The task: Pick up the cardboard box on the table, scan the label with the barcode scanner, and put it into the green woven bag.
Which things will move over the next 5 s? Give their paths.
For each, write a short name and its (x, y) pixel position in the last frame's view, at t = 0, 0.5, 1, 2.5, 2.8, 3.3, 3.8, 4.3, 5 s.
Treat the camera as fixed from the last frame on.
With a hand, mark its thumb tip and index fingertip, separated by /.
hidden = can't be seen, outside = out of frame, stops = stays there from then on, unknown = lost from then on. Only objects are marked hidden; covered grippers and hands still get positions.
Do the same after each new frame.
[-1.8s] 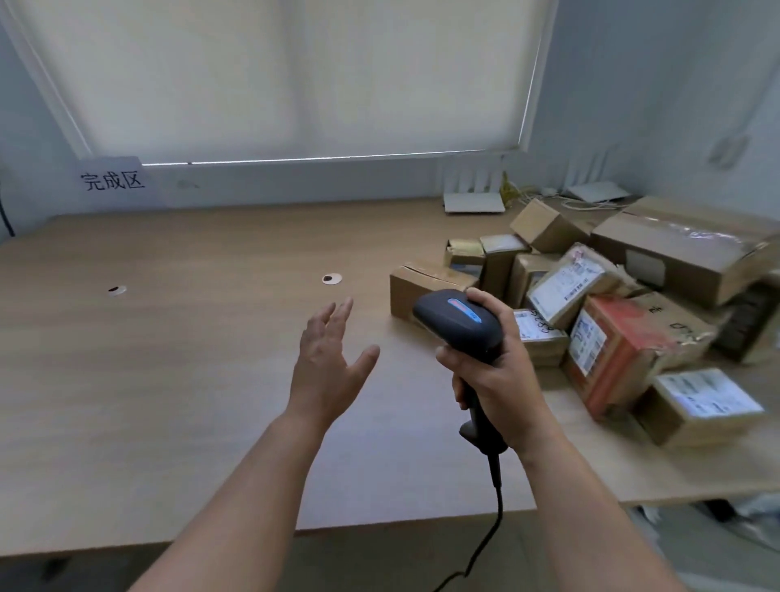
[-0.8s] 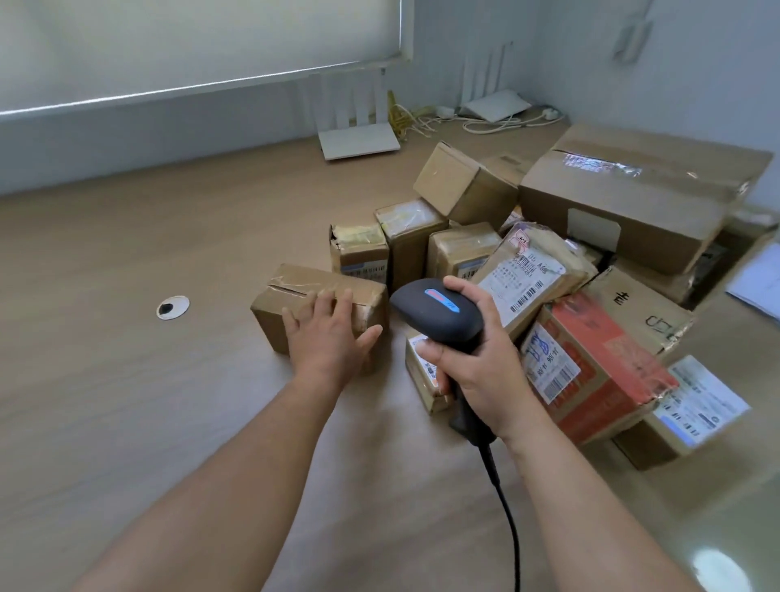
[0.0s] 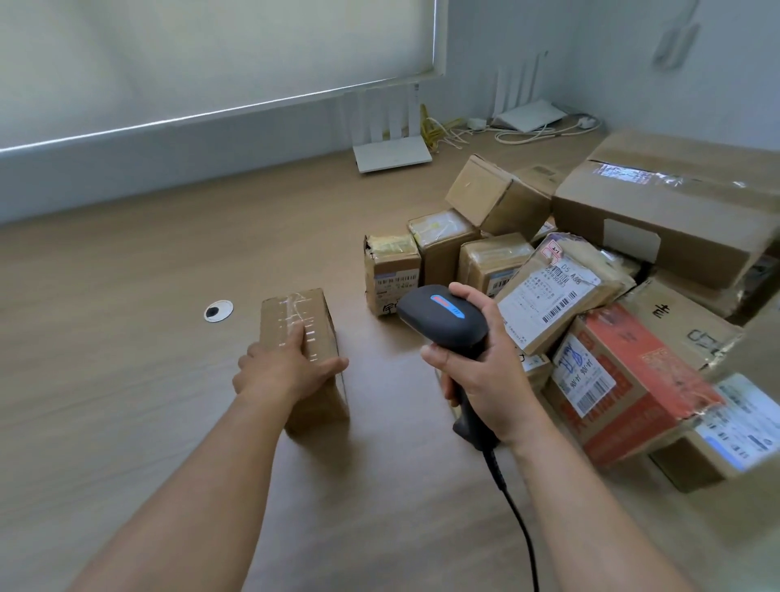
black barcode scanner: (455, 336) (423, 366) (414, 430) outside outside outside outside hidden hidden
brown cardboard box marked 5288: (305, 358) (280, 344) (257, 321) (305, 404) (303, 389) (300, 387) (225, 401) outside hidden
left hand: (346, 356)/(300, 321) (288, 392)/(246, 338) (278, 398)/(187, 326) (271, 483)/(273, 396) (274, 460)/(276, 377) (261, 486)/(253, 376) (142, 547)/(148, 501) outside unknown
right hand: (423, 349)/(444, 289) (387, 389)/(405, 317) (380, 465)/(387, 373) outside/(507, 527) outside/(500, 539) outside/(502, 566) outside unknown

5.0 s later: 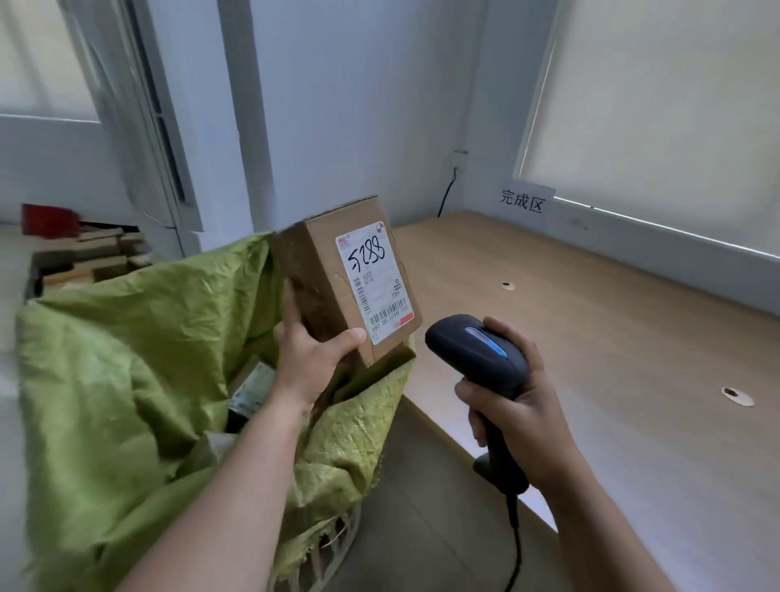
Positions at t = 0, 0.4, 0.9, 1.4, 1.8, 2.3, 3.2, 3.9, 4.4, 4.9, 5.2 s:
black barcode scanner: (489, 369) (370, 341) (343, 334) (488, 381) outside outside hidden hidden hidden outside outside
brown cardboard box marked 5288: (350, 282) (240, 324) (244, 402) stops
left hand: (369, 330)/(302, 269) (244, 351)/(180, 297) (216, 357)/(165, 310) (375, 339)/(364, 312) (611, 431)/(584, 383) outside outside outside outside outside outside
right hand: (460, 391)/(479, 326) (345, 361)/(360, 304) (322, 356)/(334, 298) (461, 401)/(476, 339) (771, 542)/outside outside unknown

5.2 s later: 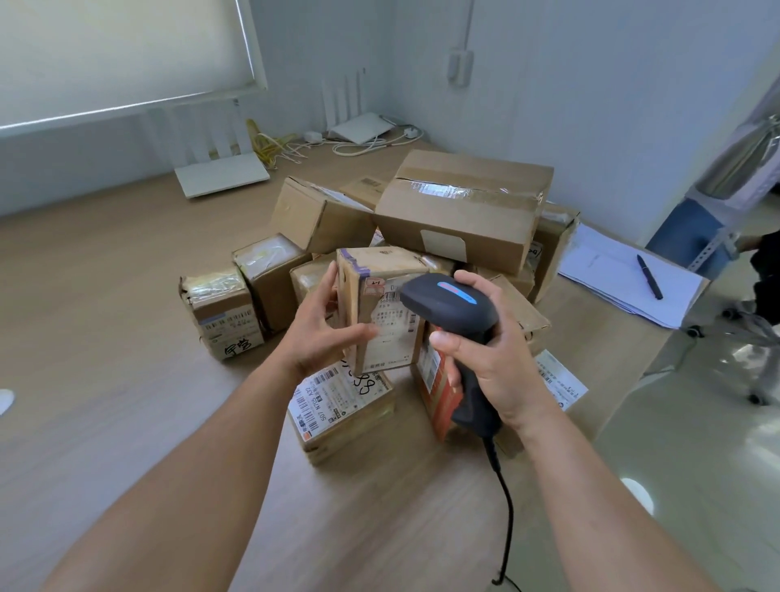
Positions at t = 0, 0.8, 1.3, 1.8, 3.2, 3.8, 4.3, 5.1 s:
black barcode scanner: (459, 322) (506, 408) (534, 520) outside hidden hidden hidden hidden
cardboard box with purple tape and white label: (381, 308) (324, 356) (281, 431) (268, 473) hidden hidden hidden hidden
left hand: (384, 329)/(342, 258) (323, 366)/(262, 306) (282, 410)/(239, 324) (261, 440)/(219, 363) unknown
right hand: (434, 338)/(450, 278) (468, 453)/(475, 346) (493, 574)/(494, 456) outside/(519, 534) unknown

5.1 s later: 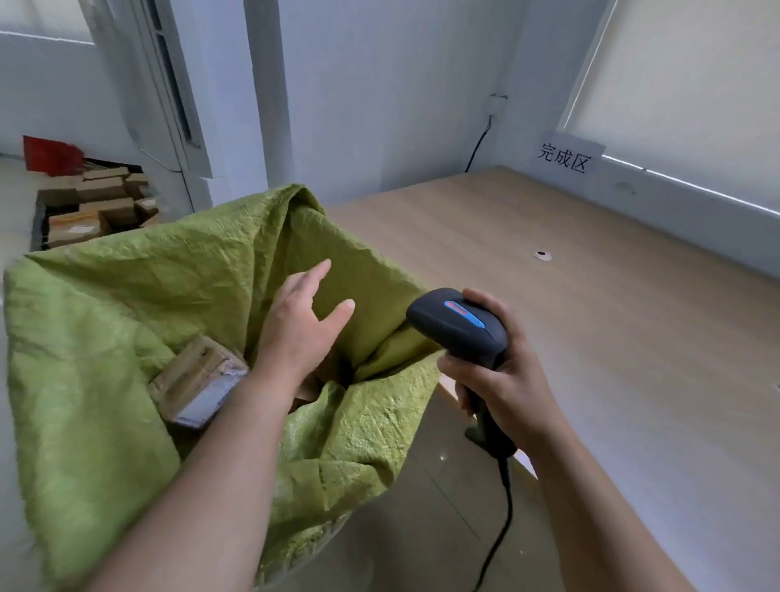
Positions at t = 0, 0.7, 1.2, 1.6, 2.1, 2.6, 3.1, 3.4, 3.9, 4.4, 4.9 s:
black barcode scanner: (469, 342) outside outside outside outside hidden hidden hidden hidden hidden hidden
left hand: (349, 298)/(327, 256) outside outside outside outside outside outside outside outside outside outside
right hand: (441, 366)/(458, 293) outside outside outside outside unknown

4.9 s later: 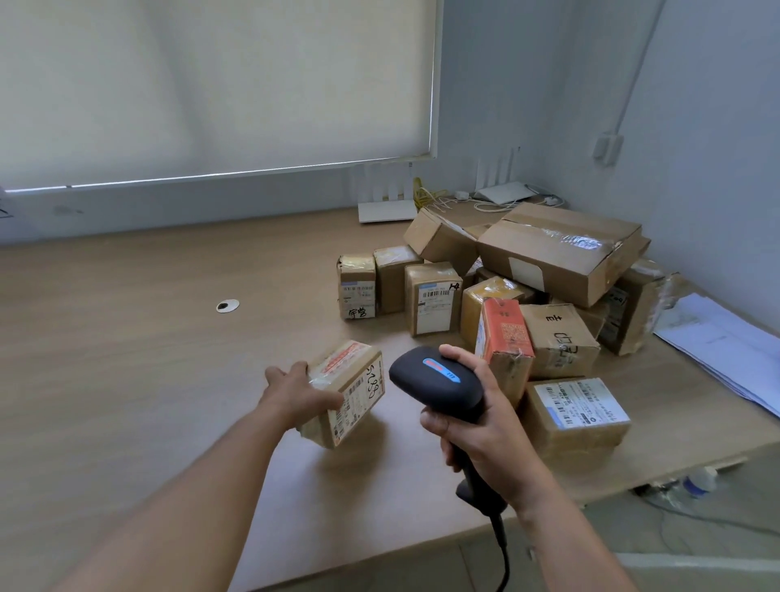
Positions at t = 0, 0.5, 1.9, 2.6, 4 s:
black barcode scanner: (451, 395) (438, 393) (440, 423) (324, 455) hidden
small flat cardboard box with red-printed tape: (342, 392) (337, 415) (313, 337) (203, 384) hidden
left hand: (338, 402)/(309, 371) (355, 419)/(311, 395) (319, 364)/(288, 322) (214, 418)/(144, 360) unknown
right hand: (419, 421)/(435, 352) (409, 416)/(424, 349) (410, 456)/(417, 378) (288, 493)/(299, 401) unknown

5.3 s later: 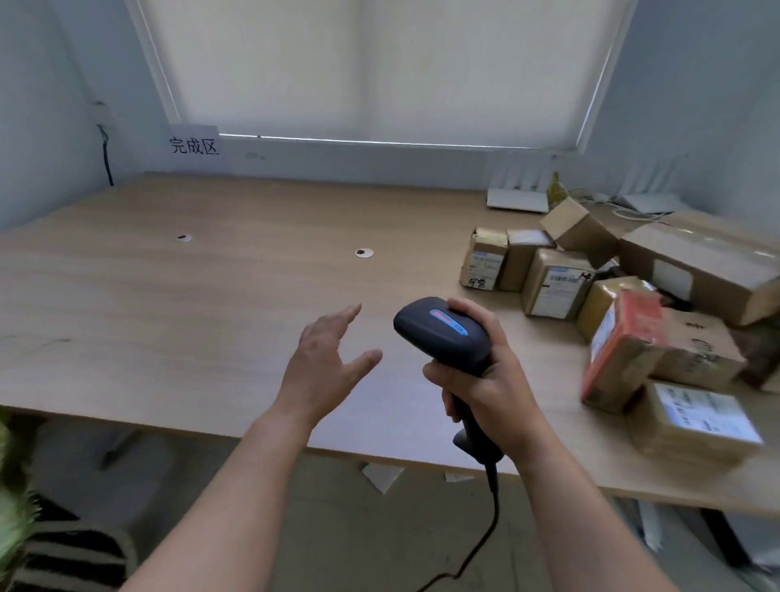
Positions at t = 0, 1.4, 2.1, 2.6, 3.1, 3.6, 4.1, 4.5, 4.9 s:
black barcode scanner: (456, 349) (761, 354) (623, 359) (451, 338) (293, 329) (299, 324) (325, 314) (334, 315) (342, 310)
red printed cardboard box: (624, 348) (628, 336) (482, 332) (329, 337) (270, 365) (279, 372) (301, 375) (280, 333) (273, 319)
left hand: (377, 348)/(358, 296) (661, 336)/(624, 291) (483, 325)/(458, 289) (323, 336)/(297, 304) (227, 373)/(224, 364) (265, 407)/(246, 344) (298, 400)/(294, 360) (264, 322)/(270, 307) (249, 326)/(240, 303)
right hand: (426, 375)/(442, 306) (717, 359)/(762, 316) (587, 372)/(615, 316) (421, 357)/(438, 297) (273, 351)/(282, 295) (277, 344)/(291, 289) (303, 332)/(318, 279) (314, 334)/(325, 280) (319, 329)/(333, 275)

